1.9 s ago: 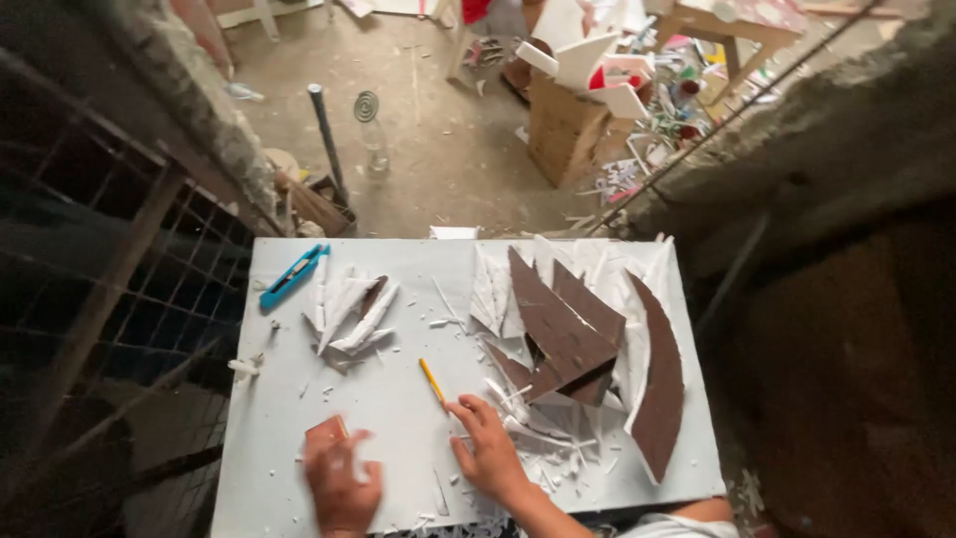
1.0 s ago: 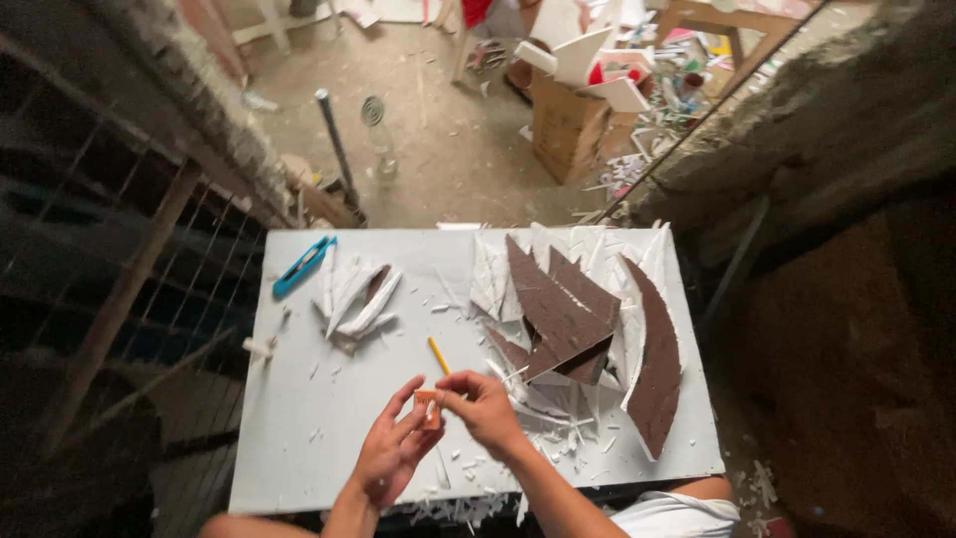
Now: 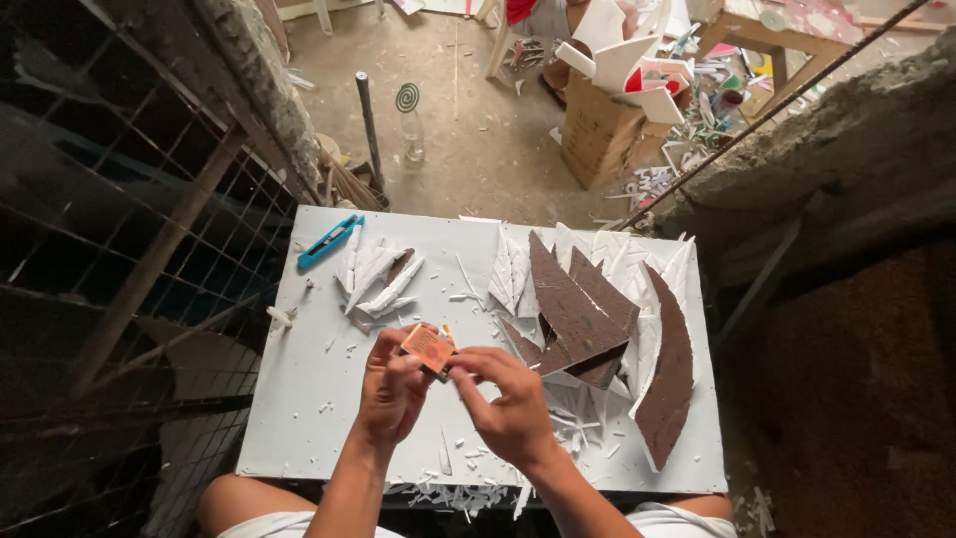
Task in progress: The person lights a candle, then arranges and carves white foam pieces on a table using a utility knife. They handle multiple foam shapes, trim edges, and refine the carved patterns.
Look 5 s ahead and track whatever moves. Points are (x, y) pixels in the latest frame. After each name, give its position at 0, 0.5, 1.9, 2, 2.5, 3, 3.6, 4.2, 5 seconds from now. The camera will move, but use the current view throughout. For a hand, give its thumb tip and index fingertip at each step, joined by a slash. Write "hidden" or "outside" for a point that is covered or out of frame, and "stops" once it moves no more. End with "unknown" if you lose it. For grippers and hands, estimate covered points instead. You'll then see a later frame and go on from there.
orange matchbox: (429, 348) (428, 353) (417, 340) (417, 339) (414, 339) (405, 300) (378, 314) (380, 300) (439, 384)
matchstick: hidden hidden (443, 330) (441, 330) (441, 317) (428, 292) (430, 269) (421, 280) (303, 301)
left hand: (420, 359)/(408, 353) (424, 367)/(406, 359) (410, 352)/(414, 311) (411, 351)/(414, 310) (422, 362)/(402, 315) (409, 314)/(382, 285) (378, 324)/(371, 309) (376, 311)/(365, 301) (418, 405)/(420, 391)
right hand: (454, 374)/(447, 364) (441, 370)/(450, 378) (455, 337)/(459, 327) (458, 338)/(457, 334) (452, 323)/(452, 316) (440, 300)/(438, 294) (440, 272)/(444, 272) (431, 278)/(434, 279) (316, 298)/(316, 302)

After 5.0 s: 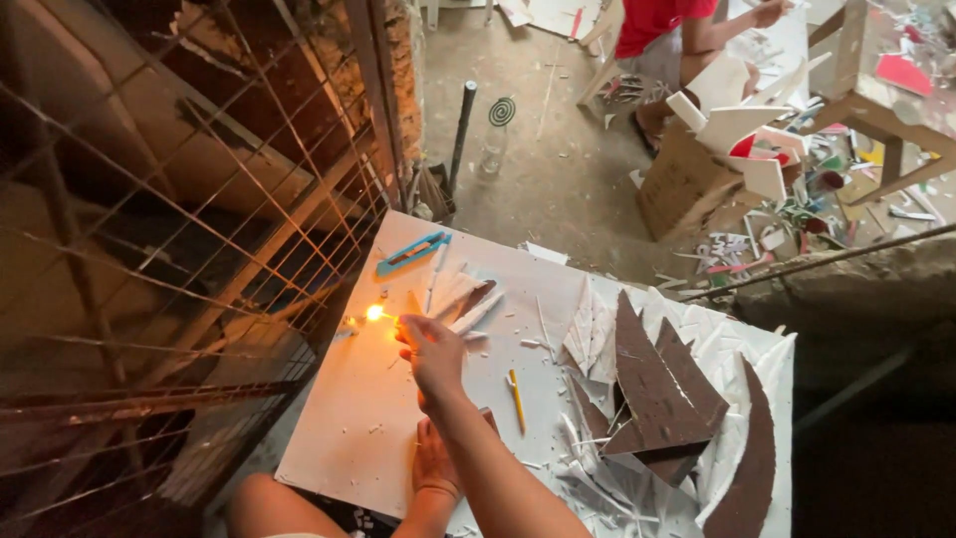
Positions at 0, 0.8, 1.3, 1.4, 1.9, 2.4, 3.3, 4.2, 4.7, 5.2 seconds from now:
orange matchbox: (487, 421) (486, 426) (486, 425) (486, 425) (487, 423) (486, 426) (484, 423) (351, 399) (365, 421) (401, 414)
matchstick: (388, 317) (363, 317) (365, 318) (365, 319) (375, 315) hidden hidden hidden hidden hidden
left hand: (462, 438)/(465, 424) (476, 437)/(471, 408) (485, 446)/(482, 410) (486, 447)/(479, 408) (466, 438)/(470, 414) (484, 429)/(473, 409) (485, 430)/(472, 408) (343, 401)/(339, 399) (361, 418)/(368, 422) (469, 537)/outside
right hand: (403, 317)/(399, 319) (375, 320)/(377, 319) (376, 321)/(377, 320) (377, 322)/(378, 321) (395, 316)/(394, 320) (572, 285)/(583, 326) (679, 239)/(670, 276) (807, 529)/outside (835, 523)/(836, 522) (508, 342)/(527, 313)

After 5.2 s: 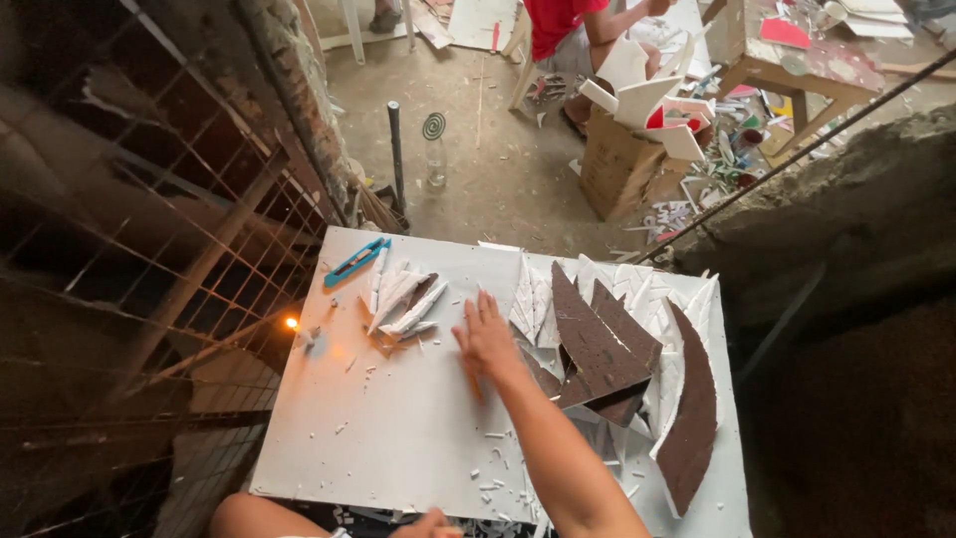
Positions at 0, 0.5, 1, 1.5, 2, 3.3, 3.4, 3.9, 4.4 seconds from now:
orange matchbox: (361, 409) (394, 395) stops
stack of pointed brown foam pieces: (603, 351) (603, 351) (603, 351) (603, 351) (603, 351) (711, 447) (695, 451) (702, 453) (662, 407)
curved brown foam piece: (692, 411) (692, 411) (692, 411) (692, 411) (692, 411) (740, 391) (720, 394) (704, 364) (584, 353)
thin white foam strip: hidden hidden hidden hidden hidden hidden hidden (665, 428) (593, 384)
bunch of white foam offcuts: hidden (565, 446) (546, 448) (536, 461) (534, 469) stops
left hand: (450, 517)/(449, 525) (399, 398)/(391, 383) (454, 409)/(458, 385) (487, 388)/(493, 355) (497, 397)/(502, 376) (538, 410)/(533, 366) (542, 417)/(538, 369) (541, 399)/(534, 381) (518, 375)/(516, 370)
right hand: (453, 326)/(469, 297) (461, 429)/(479, 385) (496, 510)/(498, 467) (560, 473)/(557, 451) (537, 466)/(537, 439) (728, 435)/(744, 440) (711, 439)/(722, 443) (717, 452)/(723, 438) (681, 408)/(687, 400)

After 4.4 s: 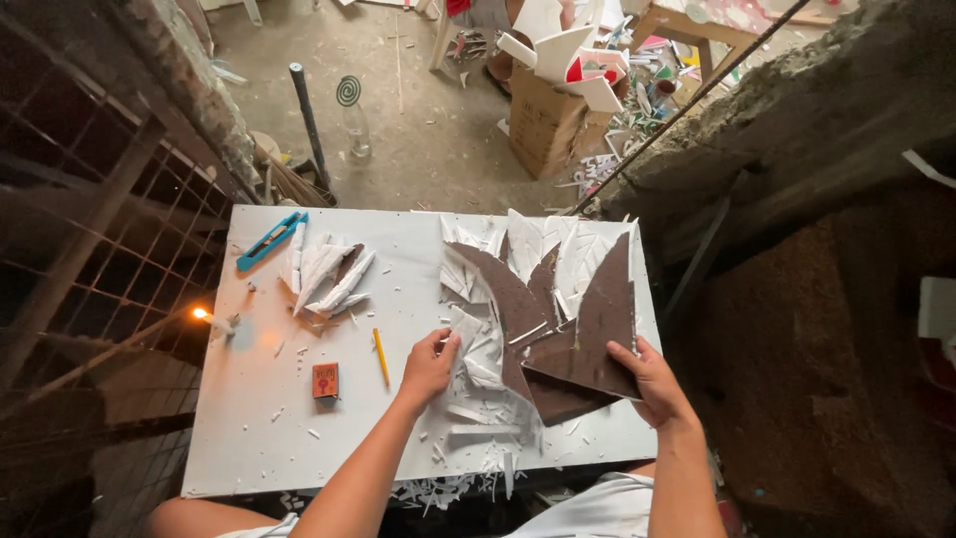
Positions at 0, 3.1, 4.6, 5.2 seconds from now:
curved brown foam piece: (517, 306) (545, 286) stops
small white carved foam leaf: hidden (481, 375) (490, 392) (473, 405)
left hand: (456, 337)/(455, 333) (428, 402)/(413, 362) (435, 402)/(434, 365) (435, 406)/(433, 368)
right hand: (606, 344)/(612, 336) (744, 474)/(779, 471) (516, 405)/(502, 389) (481, 407)/(476, 392)

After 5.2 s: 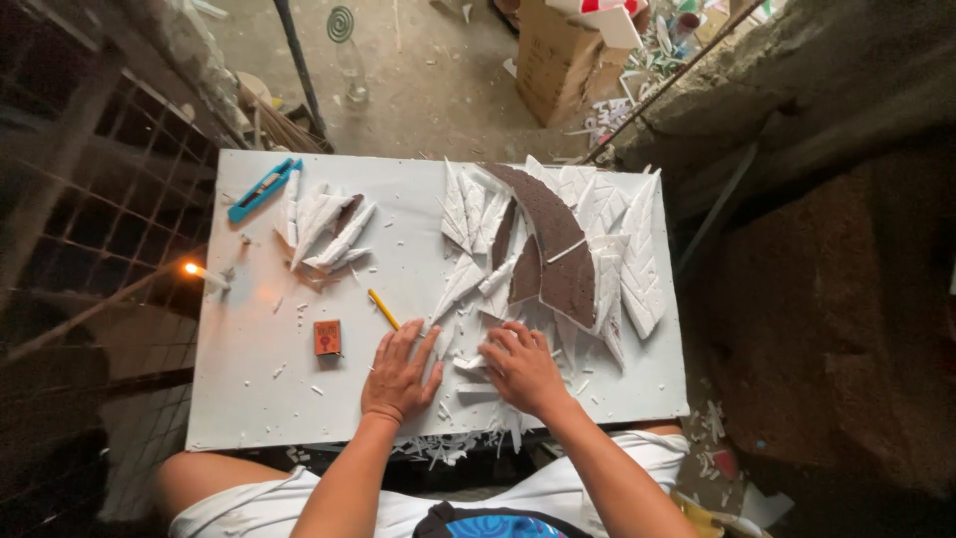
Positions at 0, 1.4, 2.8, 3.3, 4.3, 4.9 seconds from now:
small white carved foam leaf: (481, 363) (404, 253) stops
bunch of white foam offcuts: (481, 387) (476, 463) hidden hidden hidden hidden
left hand: (441, 365)/(439, 327) (425, 362)/(421, 346) stops
right hand: (489, 367)/(484, 352) (493, 474)/(481, 466) (580, 243)/(576, 237) (519, 417)/(504, 426) (463, 256)/(451, 257) (470, 308)/(462, 305)

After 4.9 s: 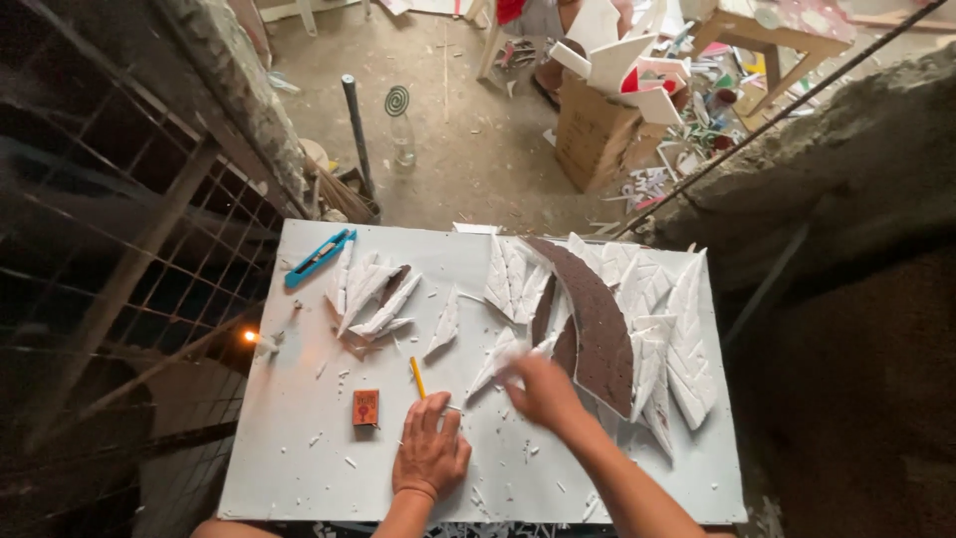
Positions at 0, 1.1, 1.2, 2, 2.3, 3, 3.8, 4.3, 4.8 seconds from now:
orange matchbox: (364, 408) (364, 408) (364, 408) (364, 408) (357, 393) (339, 359) stops
right hand: (507, 385)/(499, 381) (478, 329)/(468, 314) (493, 335)/(473, 323) (359, 349)/(328, 346) (344, 448)/(323, 396) (321, 377)/(319, 339) (422, 275)/(408, 263) (522, 485)/(514, 459) unknown

